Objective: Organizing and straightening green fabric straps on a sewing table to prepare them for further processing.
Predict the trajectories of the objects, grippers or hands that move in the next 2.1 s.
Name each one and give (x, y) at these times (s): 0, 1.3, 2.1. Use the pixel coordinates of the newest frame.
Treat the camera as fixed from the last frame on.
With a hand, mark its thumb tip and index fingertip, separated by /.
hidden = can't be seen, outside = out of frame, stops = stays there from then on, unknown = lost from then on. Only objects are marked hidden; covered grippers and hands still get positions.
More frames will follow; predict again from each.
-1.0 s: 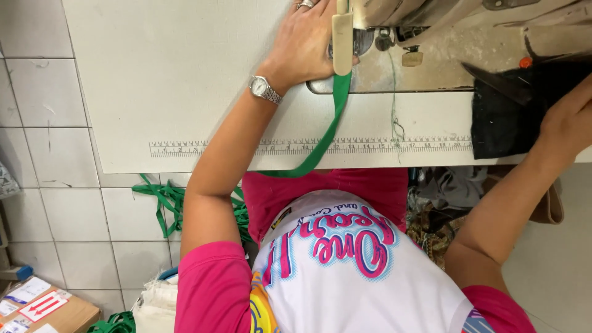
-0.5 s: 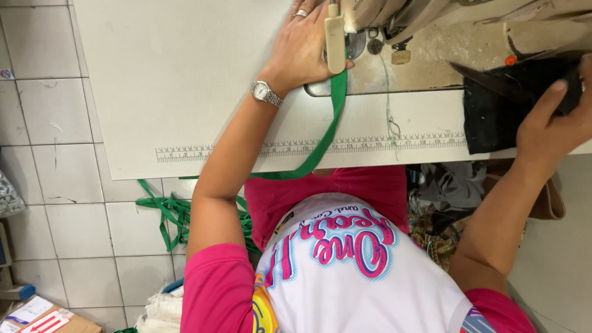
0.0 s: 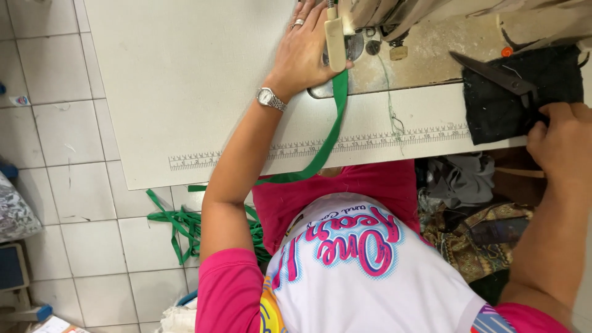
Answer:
black metal scissors: (516, 87) (442, 99) (508, 99)
long green fabric strap: (333, 135) (335, 128) (315, 134)
left hand: (358, 62)/(337, 4) (344, 69)/(335, 67) (341, 174)/(341, 177)
right hand: (541, 119)/(544, 104) (453, 144)/(451, 151) (513, 141)/(526, 135)

